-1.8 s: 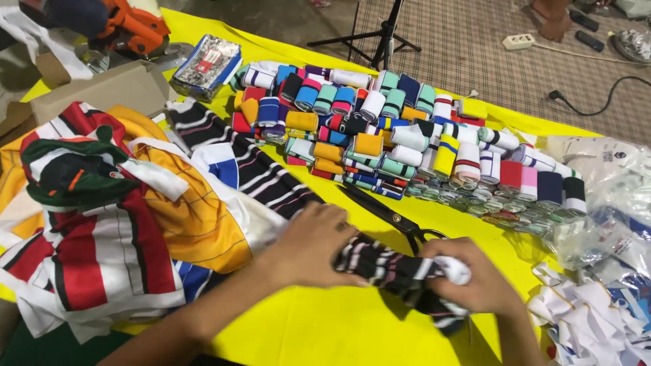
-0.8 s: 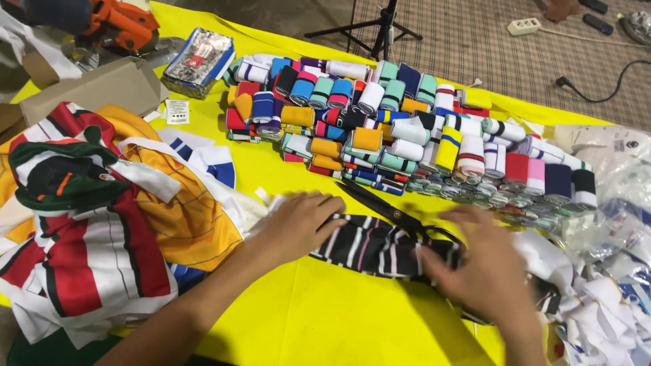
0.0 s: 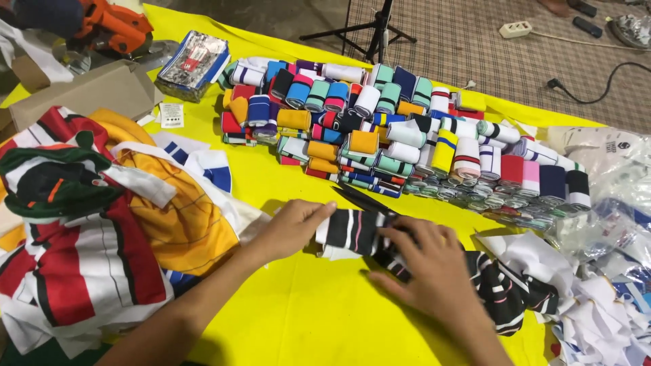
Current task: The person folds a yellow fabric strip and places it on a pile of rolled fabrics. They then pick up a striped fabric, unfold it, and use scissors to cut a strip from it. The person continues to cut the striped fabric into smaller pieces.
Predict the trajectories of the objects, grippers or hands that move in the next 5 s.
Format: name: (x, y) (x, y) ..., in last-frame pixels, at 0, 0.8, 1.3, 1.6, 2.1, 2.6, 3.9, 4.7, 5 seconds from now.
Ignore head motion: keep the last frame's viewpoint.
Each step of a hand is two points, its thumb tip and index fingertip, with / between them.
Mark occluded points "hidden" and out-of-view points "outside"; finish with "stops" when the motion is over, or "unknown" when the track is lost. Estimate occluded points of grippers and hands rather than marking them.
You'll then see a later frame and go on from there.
black striped fabric with white edges: (392, 244) (426, 238) (399, 283) (398, 251) (399, 250) (410, 277) (387, 281) stops
left hand: (335, 207)/(324, 232) (339, 230)/(351, 205) (337, 280)/(354, 260) (335, 218)/(308, 239) (342, 245)/(337, 253) (326, 224)/(334, 197) (348, 232)/(347, 223) (357, 273)/(368, 211) (356, 274)/(365, 238)
right hand: (370, 280)/(381, 231) (482, 217)/(467, 210) (400, 275)/(383, 274) (424, 228)/(445, 199) (384, 260)/(376, 249) (394, 344)/(369, 347) (412, 268)/(424, 265) (406, 266)/(434, 218) (404, 252)/(399, 242)

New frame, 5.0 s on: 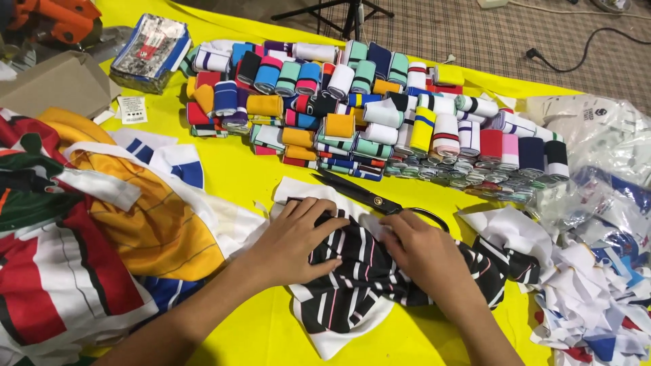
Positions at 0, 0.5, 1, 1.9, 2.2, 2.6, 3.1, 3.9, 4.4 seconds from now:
black striped fabric with white edges: (371, 266) (373, 268) (380, 269) (387, 286) (392, 294) (401, 300) (386, 284) (386, 275) (378, 249)
large black tailor scissors: (378, 201) (394, 193) (386, 201) (268, 206) (265, 212) (260, 218) stops
left hand: (338, 262)/(345, 225) (337, 283)/(355, 220) (339, 287)/(350, 229) (367, 297)/(353, 275) (372, 307)/(357, 284) (377, 322)/(392, 276) (345, 238)/(350, 215) (338, 214)/(340, 208) (323, 206)/(301, 161)
right hand: (385, 235)/(381, 226) (402, 236)/(412, 214) (399, 216)/(403, 194) (293, 210)/(285, 193) (285, 220)/(278, 201) (359, 220)/(363, 201) (381, 234)/(388, 228) (378, 232)/(372, 196) (416, 216)/(423, 207)

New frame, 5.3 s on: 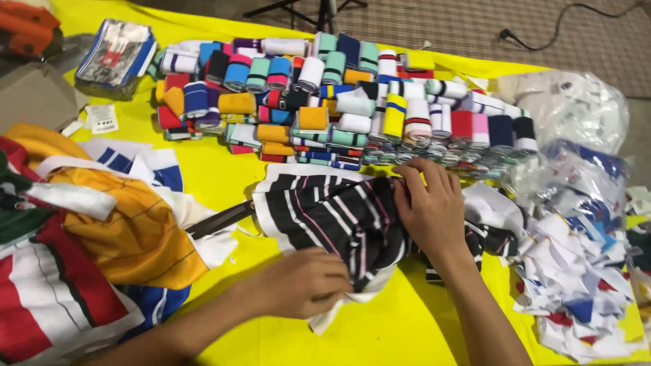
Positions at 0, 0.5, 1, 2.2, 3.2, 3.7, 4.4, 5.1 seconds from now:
black striped fabric with white edges: (366, 226) (365, 227) (364, 240) (382, 230) (380, 211) (393, 200) (393, 213) (396, 211)
large black tailor scissors: (239, 211) (239, 211) (239, 211) (239, 211) (239, 211) (239, 211) (239, 211) (280, 216)
left hand: (342, 296)/(349, 292) (311, 248)/(301, 266) (342, 290)/(350, 222) (347, 233)/(348, 199) (315, 196)/(315, 199) (332, 232)/(318, 226) (318, 212)/(331, 170) (290, 196)/(296, 190)
right hand: (398, 179)/(398, 171) (391, 225)/(389, 219) (353, 266)/(358, 224) (407, 276)/(423, 275) (311, 258)/(320, 234) (376, 206)/(370, 206) (320, 249)/(316, 227) (329, 252)/(339, 250)

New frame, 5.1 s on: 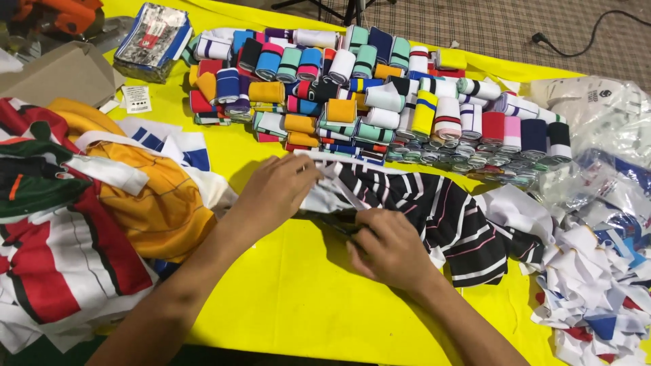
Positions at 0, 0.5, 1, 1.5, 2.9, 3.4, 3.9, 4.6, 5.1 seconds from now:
black striped fabric with white edges: (422, 206) (424, 196) (424, 196) (435, 200) (421, 227) (418, 221) (423, 214) (428, 214) (426, 198)
large black tailor scissors: (311, 201) (350, 207) (342, 213) (312, 194) (396, 213) (386, 209) (380, 203) (391, 195) (399, 183)
left hand: (313, 185)/(320, 180) (329, 206)/(314, 222) (368, 226)/(374, 242) (340, 241)/(358, 219) (337, 230)/(330, 187) (332, 196)/(322, 192) (340, 205)/(323, 202) (343, 211)/(348, 190) (338, 192)/(339, 159)
right hand: (348, 244)/(359, 242) (417, 200)/(418, 230) (371, 268)/(378, 259) (370, 225)/(372, 207) (380, 266)/(396, 254) (365, 253)/(385, 244) (365, 250)/(383, 242) (368, 240)/(384, 233) (373, 233)/(397, 221)

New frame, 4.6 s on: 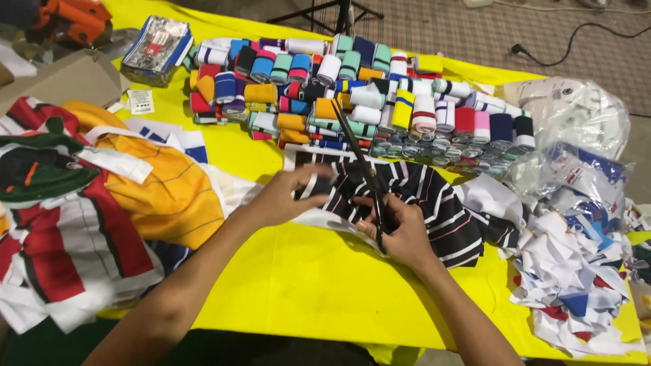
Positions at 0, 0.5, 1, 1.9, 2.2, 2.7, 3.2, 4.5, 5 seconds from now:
black striped fabric with white edges: (402, 191) (401, 179) (396, 169) (395, 181) (397, 179) (394, 178) (395, 176) (399, 178) (402, 180)
large black tailor scissors: (370, 178) (377, 167) (365, 193) (353, 188) (353, 177) (357, 181) (373, 167) (362, 195) (358, 202)
left hand: (329, 195)/(333, 176) (325, 179)/(326, 150) (320, 179)/(325, 147) (339, 218)/(337, 160) (341, 206)/(342, 167) (337, 202)/(337, 170) (329, 191)/(343, 176) (323, 182)/(312, 141) (318, 172)/(305, 134)
right hand: (352, 222)/(366, 215) (356, 215)/(378, 204) (390, 212)/(394, 202) (340, 229)/(351, 231) (340, 215)/(353, 221) (345, 219)/(354, 220) (351, 210)/(362, 210) (390, 239)/(374, 252) (389, 238)/(381, 262)

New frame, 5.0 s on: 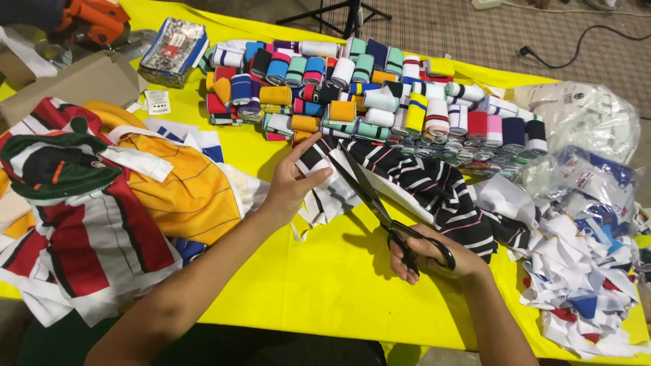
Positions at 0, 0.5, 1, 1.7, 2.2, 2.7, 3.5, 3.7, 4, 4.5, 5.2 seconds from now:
black striped fabric with white edges: (417, 181) (416, 186) (416, 190) (423, 192) (412, 170) (405, 169) (410, 174) (410, 172) (409, 172) (407, 172) (403, 170)
large black tailor scissors: (374, 202) (378, 222) (377, 243) (383, 226) (376, 202) (371, 200) (375, 207) (372, 206) stops
left hand: (334, 172)/(321, 135) (328, 171)/(310, 133) (336, 178)/(319, 139) (348, 192)/(337, 146) (345, 185)/(325, 153) (341, 185)/(325, 143) (343, 184)/(323, 139) (341, 182)/(325, 139) (340, 185)/(324, 140) (339, 183)/(324, 138) (341, 178)/(327, 137)
right hand: (406, 237)/(397, 261) (402, 251)/(397, 278) (405, 271)/(393, 299) (398, 259)/(403, 286) (394, 242)/(402, 255) (394, 243)/(400, 254) (390, 242)/(394, 260) (390, 243)/(392, 260) (387, 245)/(392, 260) (385, 245)/(392, 262) (387, 249)/(398, 259)

